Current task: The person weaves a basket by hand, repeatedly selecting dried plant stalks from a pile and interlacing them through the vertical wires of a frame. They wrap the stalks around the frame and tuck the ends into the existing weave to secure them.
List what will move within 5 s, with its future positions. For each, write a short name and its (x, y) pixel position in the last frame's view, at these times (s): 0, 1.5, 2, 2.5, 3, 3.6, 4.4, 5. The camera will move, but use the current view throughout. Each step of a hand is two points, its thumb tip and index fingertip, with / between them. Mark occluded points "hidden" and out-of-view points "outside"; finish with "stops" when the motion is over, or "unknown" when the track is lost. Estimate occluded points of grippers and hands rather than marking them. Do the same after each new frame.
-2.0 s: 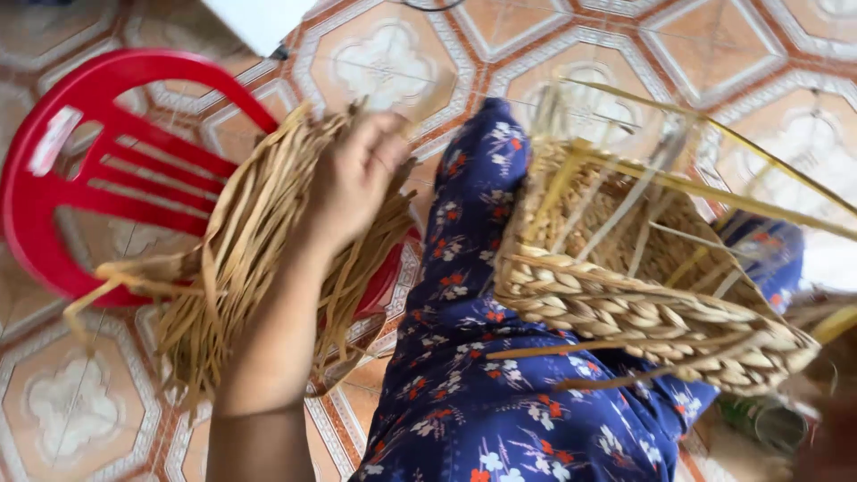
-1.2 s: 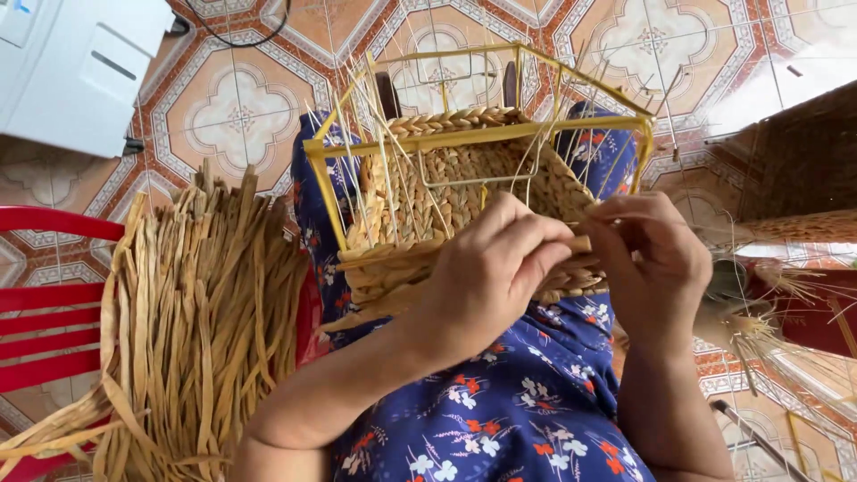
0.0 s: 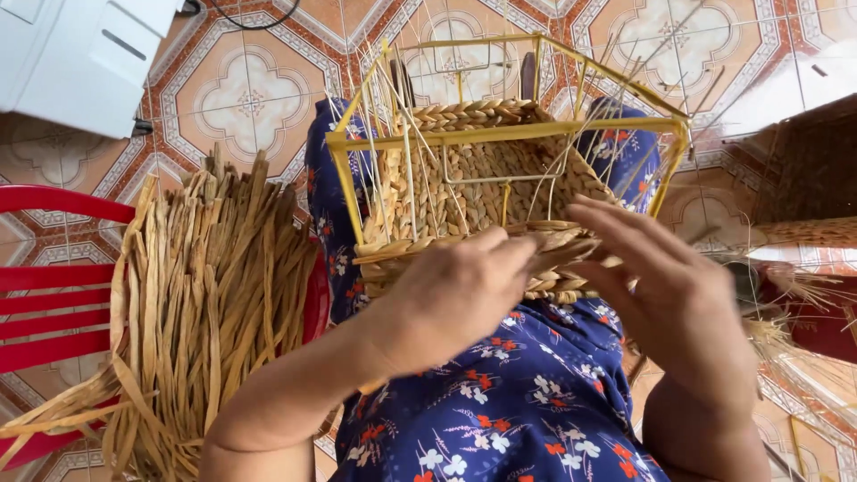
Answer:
dried plant stalk: (536, 241) (500, 234) (457, 239) (423, 209) (471, 264) (370, 201) (373, 263) (496, 279)
left hand: (520, 272)/(533, 245) (483, 246)/(493, 227) (515, 264)/(522, 240) (536, 300)/(498, 257) (559, 225)/(557, 206) (484, 241)/(458, 176) (476, 248)/(464, 248) (493, 298)/(474, 282)
right hand: (618, 251)/(605, 213) (554, 229)/(551, 213) (574, 219)/(581, 210) (535, 230)/(540, 214) (571, 218)/(569, 204) (537, 223)/(536, 207) (519, 265)/(518, 218) (529, 217)/(543, 204)

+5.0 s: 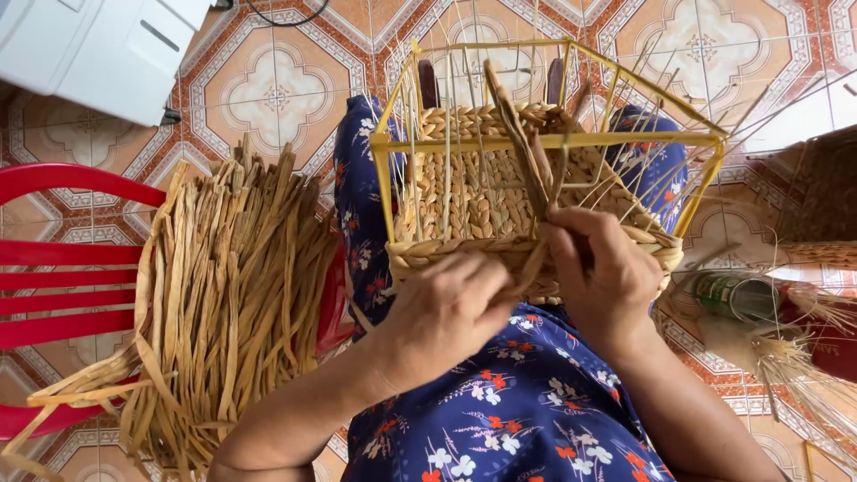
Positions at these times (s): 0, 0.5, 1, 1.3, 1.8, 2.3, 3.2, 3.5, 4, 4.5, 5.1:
dried plant stalk: (516, 281) (515, 275) (492, 295) (476, 316) (471, 316) (471, 316) (361, 199) (443, 206) (446, 201) (347, 202) (387, 241)
left hand: (512, 300)/(493, 283) (527, 210)/(530, 202) (530, 208)/(529, 205) (504, 219)/(499, 213) (486, 241)/(491, 226) (497, 350)/(454, 266) (491, 294)/(473, 263) (491, 231)/(485, 203) (492, 221)/(499, 201) (466, 248)/(466, 184) (471, 249)/(469, 228)
right hand: (553, 221)/(569, 209) (547, 261)/(546, 206) (551, 264)/(537, 217) (567, 245)/(565, 217) (665, 254)/(666, 253) (665, 234)/(660, 227) (520, 246)/(523, 224) (532, 237)/(529, 213) (537, 224)/(534, 204) (515, 220)/(506, 198) (554, 215)/(550, 196)

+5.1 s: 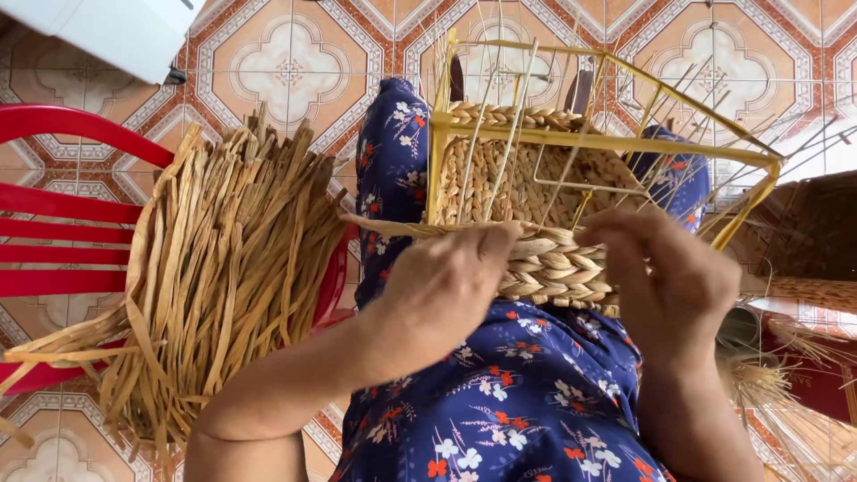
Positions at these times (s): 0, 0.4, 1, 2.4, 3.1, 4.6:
woven basket with yellow wire frame: (569, 187) (572, 194) (571, 190) (580, 189) (549, 200) (572, 179)
dried plant stalk: (415, 230) (365, 275) (375, 284) (482, 254) (436, 287) (460, 269)
left hand: (499, 248)/(501, 226) (457, 232)/(484, 199) (527, 287)/(544, 267) (485, 239)/(469, 235) (283, 191)/(276, 190) (448, 260)/(449, 225)
right hand: (591, 222)/(590, 203) (529, 230)/(535, 214) (527, 231)/(520, 213) (535, 218)/(543, 216) (698, 228)/(689, 227) (593, 228)/(585, 234)

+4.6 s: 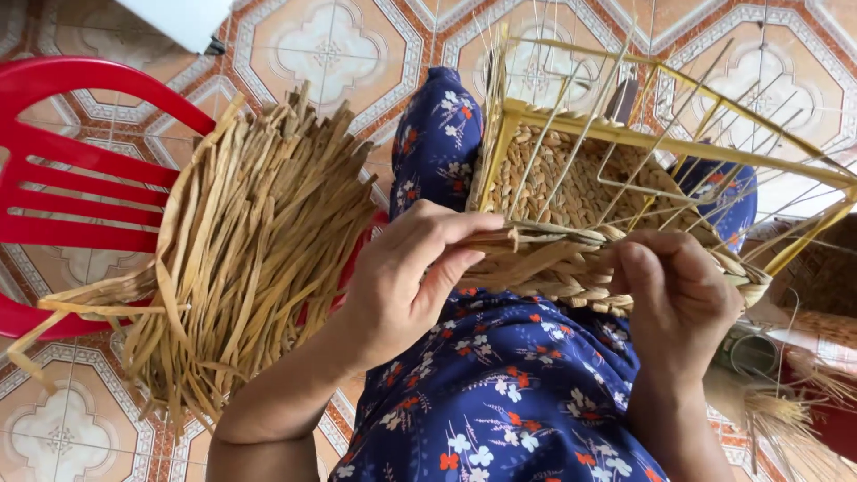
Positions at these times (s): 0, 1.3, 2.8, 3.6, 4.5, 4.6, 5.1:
dried plant stalk: (482, 241) (414, 257) (392, 192) (416, 205) (440, 236) (474, 231) (483, 245)
left hand: (490, 263)/(497, 228) (524, 280)/(556, 230) (477, 235)/(475, 205) (507, 281)/(485, 249) (482, 236)/(463, 209) (493, 232)/(477, 205) (479, 257)/(458, 235)
right hand: (633, 246)/(623, 250) (583, 215)/(597, 210) (539, 232)/(544, 219) (519, 228)/(526, 213) (510, 229)/(501, 208) (512, 236)/(506, 207) (520, 212)/(530, 205)

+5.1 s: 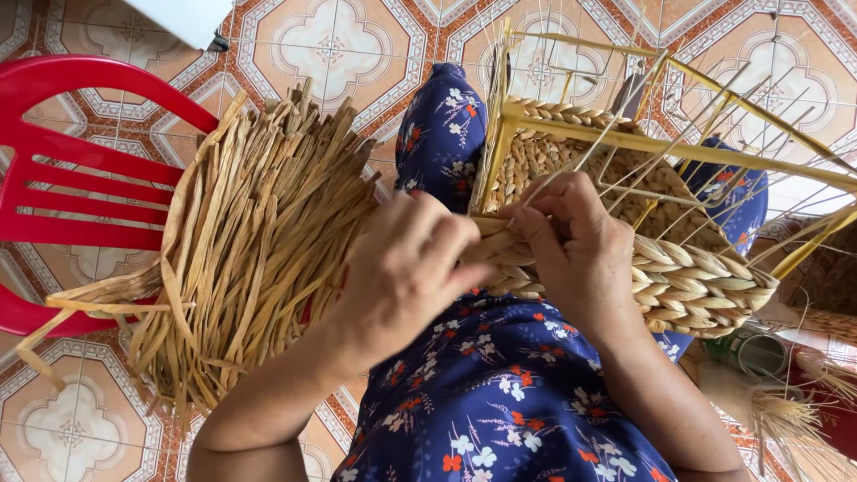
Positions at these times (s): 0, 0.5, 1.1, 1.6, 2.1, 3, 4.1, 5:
woven basket with yellow wire frame: (627, 204) (621, 208) (623, 209) (620, 204) (618, 211) (625, 189) (561, 193) (566, 195)
dried plant stalk: (485, 241) (415, 259) (441, 263) (438, 258) (467, 230) (594, 229) (622, 262) (708, 274)
left hand: (481, 253)/(460, 231) (394, 247)/(408, 270) (483, 181)/(509, 166) (389, 165)/(404, 165) (465, 236)/(465, 218) (422, 95)/(415, 82) (481, 200)/(474, 170) (738, 257)/(754, 246)
right hand: (523, 207)/(533, 200) (484, 252)/(487, 227) (498, 206)/(505, 198) (584, 226)/(572, 206) (520, 225)/(508, 173) (805, 253)/(850, 200) (724, 241)/(739, 225) (727, 239)/(729, 228)

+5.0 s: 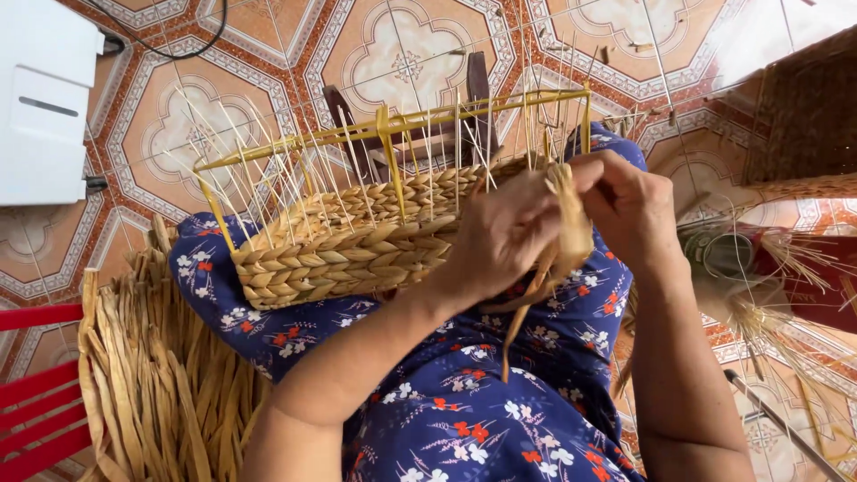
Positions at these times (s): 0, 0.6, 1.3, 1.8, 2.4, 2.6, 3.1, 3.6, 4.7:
woven basket with yellow wire frame: (408, 214) (413, 213) (418, 212) (416, 217) (414, 213) (412, 213) (411, 217) (413, 213) (452, 193)
dried plant stalk: (569, 228) (500, 112) (344, 214) (330, 249) (330, 249) (330, 249) (330, 249) (472, 266) (503, 266)
left hand: (569, 213)/(585, 192) (503, 214)/(504, 205) (532, 260)/(519, 229) (470, 179)/(500, 198) (548, 221)/(550, 204) (533, 215)/(539, 180) (495, 271)/(475, 236) (420, 323)/(413, 306) (151, 322)/(143, 329)
right hand: (581, 180)/(578, 168) (571, 192)/(569, 175) (602, 180)/(589, 157) (548, 203)/(545, 185) (562, 182)/(561, 175) (550, 197)/(546, 181) (546, 182)/(557, 178) (609, 161)/(605, 155) (648, 170)/(624, 175)

